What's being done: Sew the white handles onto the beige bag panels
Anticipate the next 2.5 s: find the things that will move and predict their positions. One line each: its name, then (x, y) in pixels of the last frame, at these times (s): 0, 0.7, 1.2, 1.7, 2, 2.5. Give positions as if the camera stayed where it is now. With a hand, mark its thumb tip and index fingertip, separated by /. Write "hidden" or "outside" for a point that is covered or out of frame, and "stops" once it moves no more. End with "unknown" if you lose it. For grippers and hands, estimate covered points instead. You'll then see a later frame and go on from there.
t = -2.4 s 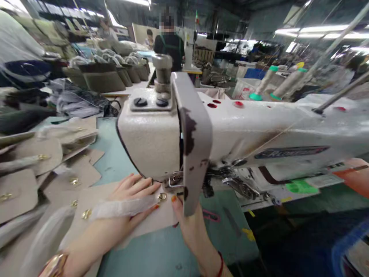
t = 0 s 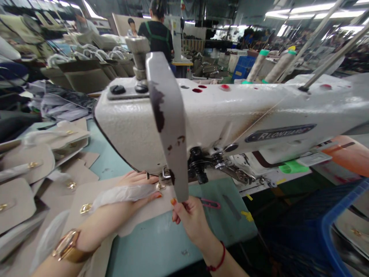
beige bag panel with white handle: (123, 200) (130, 191) (136, 193) (137, 189) (133, 194) (135, 193)
right hand: (173, 198)/(175, 217) (169, 186)/(171, 201) (170, 185)/(169, 205) (168, 186)/(164, 203) (168, 186)/(168, 203) (173, 202)/(171, 214)

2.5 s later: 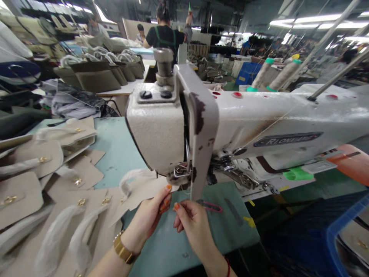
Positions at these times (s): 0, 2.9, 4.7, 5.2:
beige bag panel with white handle: (140, 192) (162, 232) (173, 242) (170, 232)
left hand: (169, 185)/(163, 204) (169, 181)/(165, 176) (171, 204)/(173, 200) (168, 192)/(170, 196)
right hand: (176, 203)/(174, 215) (171, 190)/(182, 205) (179, 218)/(188, 232) (176, 205)/(185, 218)

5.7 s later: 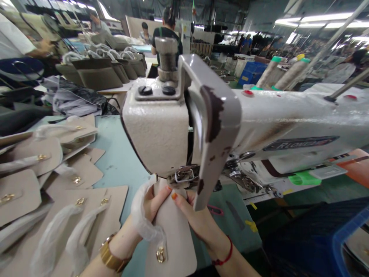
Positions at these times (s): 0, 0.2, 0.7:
beige bag panel with white handle: (168, 225) (166, 218) (167, 214)
left hand: (171, 183)/(170, 185) (172, 180)/(174, 176) unknown
right hand: (175, 194)/(173, 205) (174, 191)/(173, 205) (179, 189)/(184, 205)

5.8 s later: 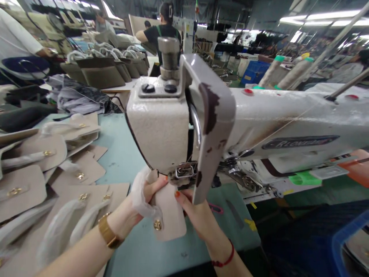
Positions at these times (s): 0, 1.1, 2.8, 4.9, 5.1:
beige bag panel with white handle: (165, 202) (166, 200) (165, 198) (153, 186) (151, 184)
right hand: (176, 192)/(174, 203) (174, 190)/(174, 202) (187, 186)/(191, 199) (176, 222)/(172, 233) (177, 227)/(174, 238)

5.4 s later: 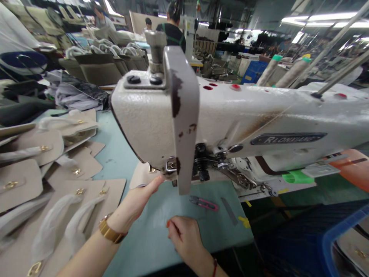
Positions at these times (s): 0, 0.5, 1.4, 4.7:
beige bag panel with white handle: (144, 175) (134, 181) (139, 180) (153, 178)
left hand: (166, 176)/(163, 171) (167, 180)/(164, 176) (150, 193)/(157, 181) (151, 197)/(154, 189)
right hand: (171, 223)/(170, 235) (171, 223)/(171, 236) (165, 184)/(165, 198) (170, 176)/(164, 191)

